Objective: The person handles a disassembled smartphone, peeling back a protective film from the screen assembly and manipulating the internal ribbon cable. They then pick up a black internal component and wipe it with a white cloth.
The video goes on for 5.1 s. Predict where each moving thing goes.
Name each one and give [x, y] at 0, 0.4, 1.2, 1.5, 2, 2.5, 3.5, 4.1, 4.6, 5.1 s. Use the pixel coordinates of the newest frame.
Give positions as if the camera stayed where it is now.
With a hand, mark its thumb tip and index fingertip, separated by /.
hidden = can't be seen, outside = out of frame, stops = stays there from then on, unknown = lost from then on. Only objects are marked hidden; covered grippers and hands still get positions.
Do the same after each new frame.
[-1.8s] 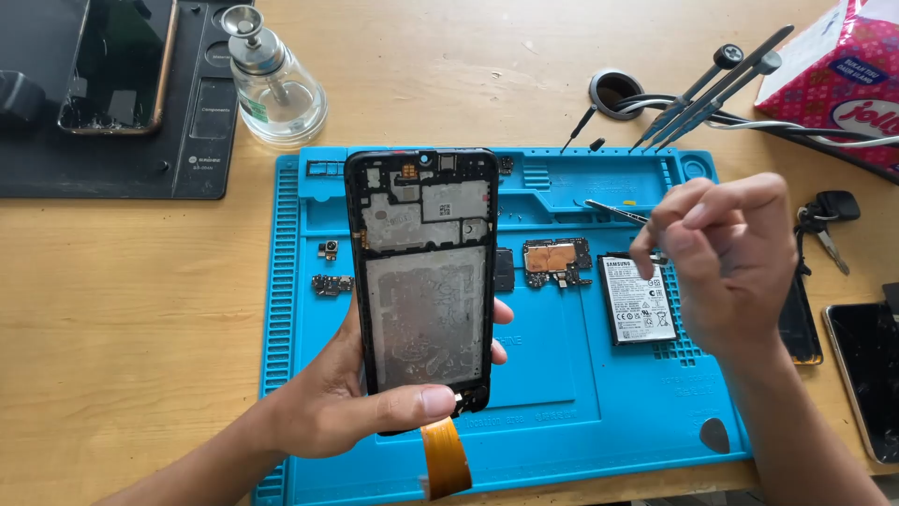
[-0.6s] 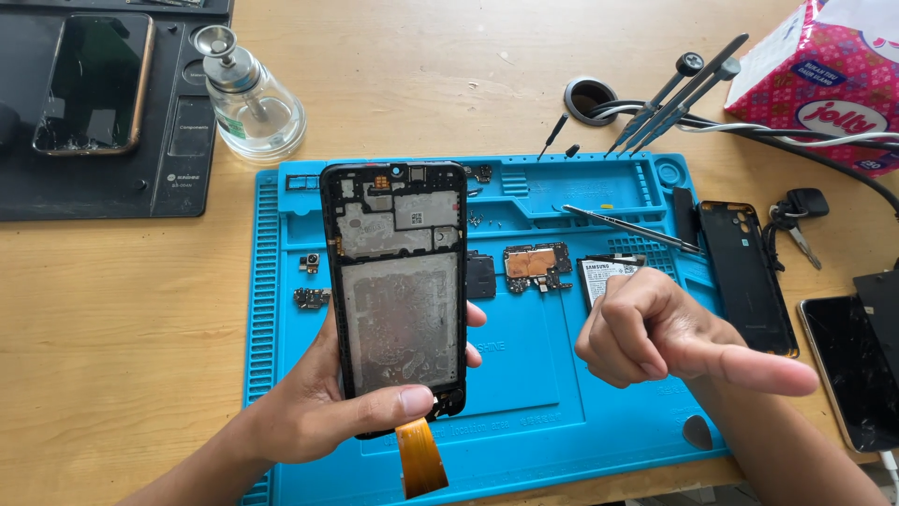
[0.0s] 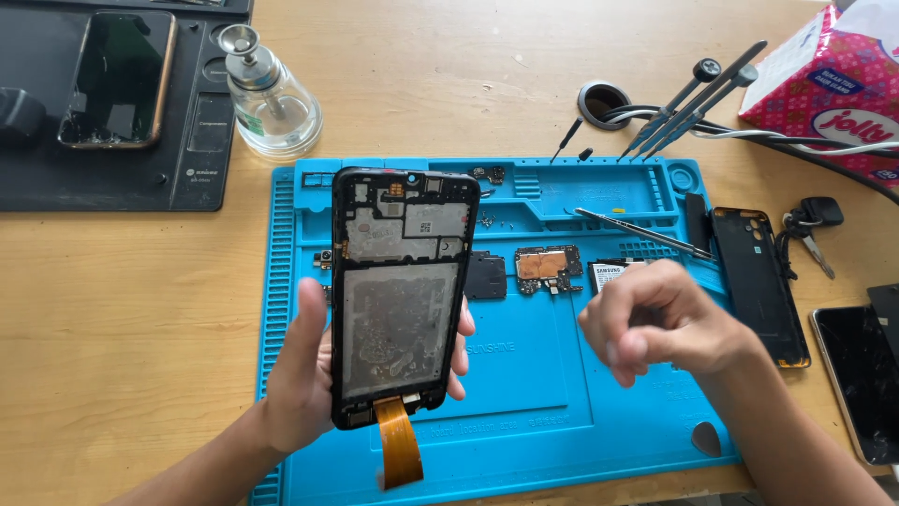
black smartphone screen assembly with orange ribbon cable: [400, 295] [348, 276] [324, 276] [338, 279] [371, 353] [392, 329] [392, 389] [406, 388] [409, 388] [414, 388]
thin metal prying pick: [707, 440] [707, 440] [701, 436] [668, 424] [594, 396] [482, 354] hidden [474, 386] hidden hidden
left hand: [311, 282]/[462, 302] [265, 288]/[418, 230] [229, 277]/[415, 244] [257, 291]/[403, 222] [334, 422]/[388, 208] [355, 377]/[392, 265] [430, 441]/[437, 328] [442, 445]/[477, 356] [456, 443]/[477, 359] [467, 442]/[466, 337]
right hand: [628, 345]/[627, 359] [774, 233]/[814, 205] [714, 449]/[693, 410] [709, 466]/[690, 436] [484, 374]/[477, 382] [507, 361]/[506, 361] [520, 411]/[513, 418] [508, 397]/[512, 403] [506, 384]/[478, 398] [521, 378]/[483, 396]

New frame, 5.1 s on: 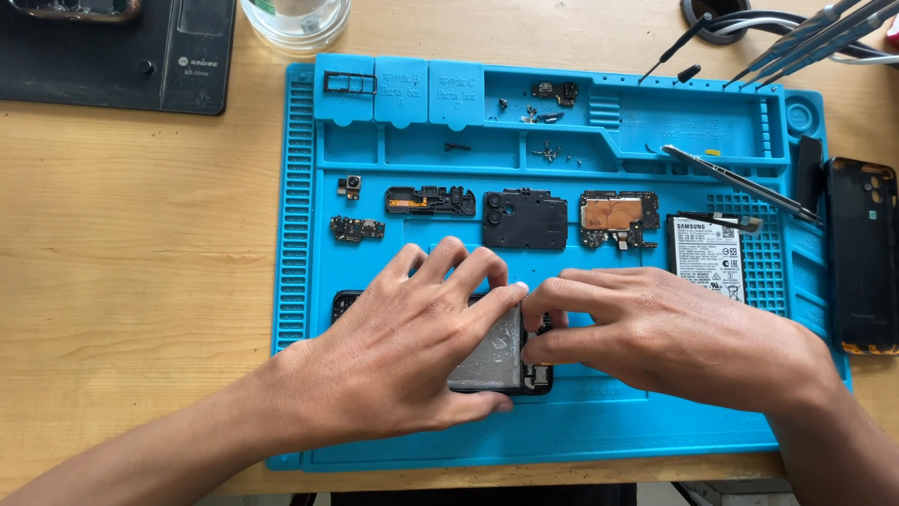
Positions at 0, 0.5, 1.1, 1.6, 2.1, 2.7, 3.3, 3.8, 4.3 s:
black smartphone screen assembly with orange ribbon cable: [452, 344] [457, 352] [443, 353] [468, 360] [492, 362] [511, 365] [539, 381] [534, 378] [528, 372]
thin metal prying pick: hidden hidden [553, 315] [558, 330] [525, 300] [534, 302] [562, 333] [575, 329] [563, 310]
left hand: [509, 407]/[516, 292] [504, 401]/[503, 288] [491, 296]/[480, 239] [500, 260]/[510, 254] [502, 267]/[542, 252] [497, 336]/[527, 255] [502, 409]/[554, 269] [512, 421]/[555, 263] [517, 361]/[567, 238]
right hand: [576, 344]/[533, 361] [525, 383]/[524, 360] [585, 345]/[578, 325] [567, 351]/[569, 334] [551, 316]/[545, 304] [551, 316]/[549, 306] [581, 335]/[592, 338] [574, 335]/[597, 322] [573, 303]/[577, 309]

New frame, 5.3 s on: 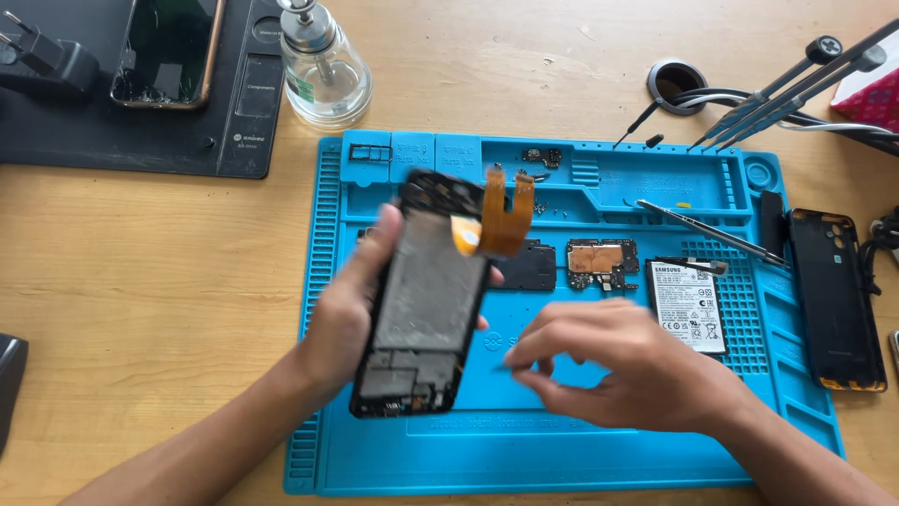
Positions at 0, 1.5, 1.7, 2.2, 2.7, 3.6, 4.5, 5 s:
black smartphone screen assembly with orange ribbon cable: [426, 294] [315, 218] [315, 217] [347, 220] [372, 223] [442, 275] [431, 273] [482, 360]
thin metal prying pick: [465, 235] [504, 403] [568, 334] [710, 179] stops
left hand: [383, 211]/[479, 235] [233, 197]/[333, 127] [232, 196]/[337, 125] [269, 191]/[349, 138] [302, 183]/[373, 151] [402, 230]/[442, 230] [411, 283]/[440, 191] [473, 378]/[478, 300]
right hand: [515, 382]/[509, 371] [515, 417]/[491, 400] [525, 415]/[525, 411] [713, 171]/[712, 158] [862, 81]/[881, 80] [859, 380]/[757, 441] outside [625, 232]/[551, 286]

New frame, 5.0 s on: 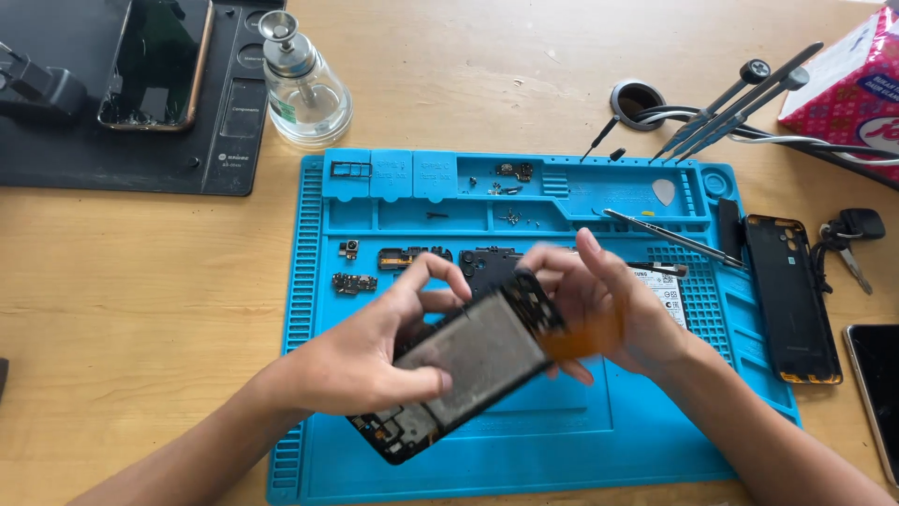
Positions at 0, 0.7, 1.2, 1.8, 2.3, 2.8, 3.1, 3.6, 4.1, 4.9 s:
black smartphone screen assembly with orange ribbon cable: [461, 365] [471, 269] [523, 244] [536, 254] [548, 274] [551, 290] [558, 290] [564, 300] [564, 302] [570, 311]
left hand: [453, 383]/[457, 308] [310, 175]/[375, 200] [464, 329]/[450, 210] [461, 343]/[461, 227] [468, 360]/[483, 250] [476, 375]/[487, 258] [475, 371]/[494, 268] [482, 382]/[500, 272] [483, 386]/[499, 273] [484, 395]/[503, 286]
right hand: [590, 241]/[525, 294] [543, 331]/[505, 309] [522, 319]/[521, 239] [520, 323]/[514, 256] [564, 297]/[524, 287] [545, 312]/[534, 262] [545, 319]/[521, 281] [572, 304]/[544, 280] [590, 305]/[552, 267] [585, 313]/[564, 287]

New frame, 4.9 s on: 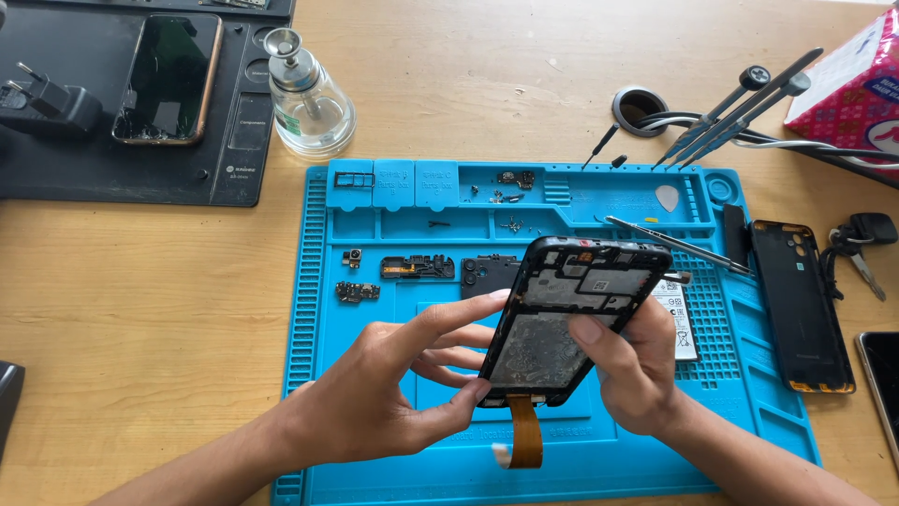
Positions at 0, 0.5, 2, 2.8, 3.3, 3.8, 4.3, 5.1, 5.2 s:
black smartphone screen assembly with orange ribbon cable: [569, 319] [569, 330] [521, 267] [495, 232] [492, 239] stops
left hand: [483, 403]/[500, 295] [481, 410]/[502, 296] [472, 361]/[441, 221] [481, 382]/[418, 209] [467, 348]/[392, 202] [466, 340]/[391, 197] [466, 340]/[398, 198] stops
right hand: [585, 321]/[563, 295] [584, 332]/[569, 294] [568, 332]/[529, 280] [550, 344]/[516, 283] [567, 372]/[559, 288] [544, 389]/[543, 286] [530, 386]/[543, 276] [534, 366]/[528, 291] [539, 367]/[535, 288]

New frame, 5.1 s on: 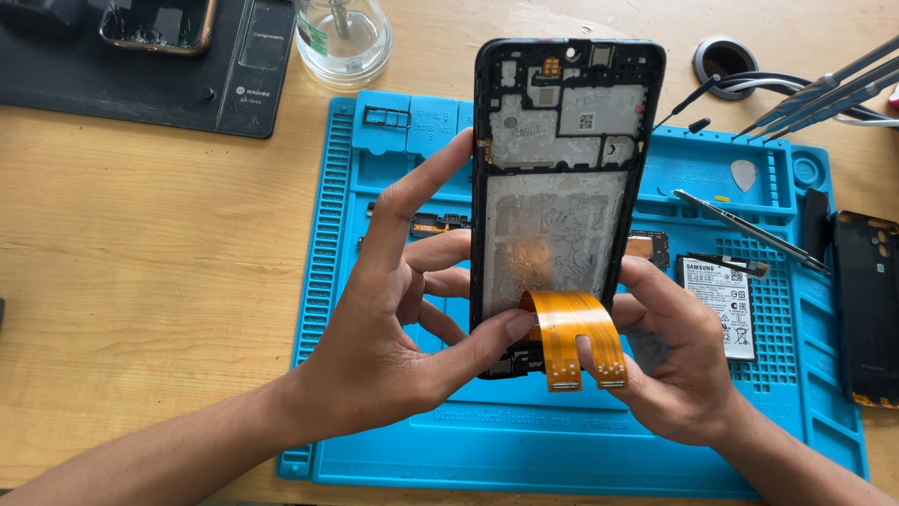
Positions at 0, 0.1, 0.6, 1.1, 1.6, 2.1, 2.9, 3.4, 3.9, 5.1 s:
black smartphone screen assembly with orange ribbon cable: [558, 204] [560, 206] [565, 240] [594, 315] [569, 284] [559, 316] [542, 366] [544, 306] [543, 302] [560, 313]
left hand: [531, 326]/[467, 140] [531, 327]/[467, 144] [543, 336]/[496, 158] [565, 397]/[547, 221] [551, 367]/[577, 252] [554, 340]/[561, 319] [542, 335]/[523, 350] [532, 334]/[549, 325] [551, 347]/[554, 315] [555, 382]/[563, 339]
right hand: [588, 354]/[584, 266] [592, 355]/[593, 264] [586, 337]/[558, 246] [581, 279]/[600, 225] [588, 297]/[634, 231] [576, 309]/[574, 314] [570, 324]/[565, 324] [569, 336]/[580, 350] [586, 337]/[576, 332] [638, 323]/[647, 214]

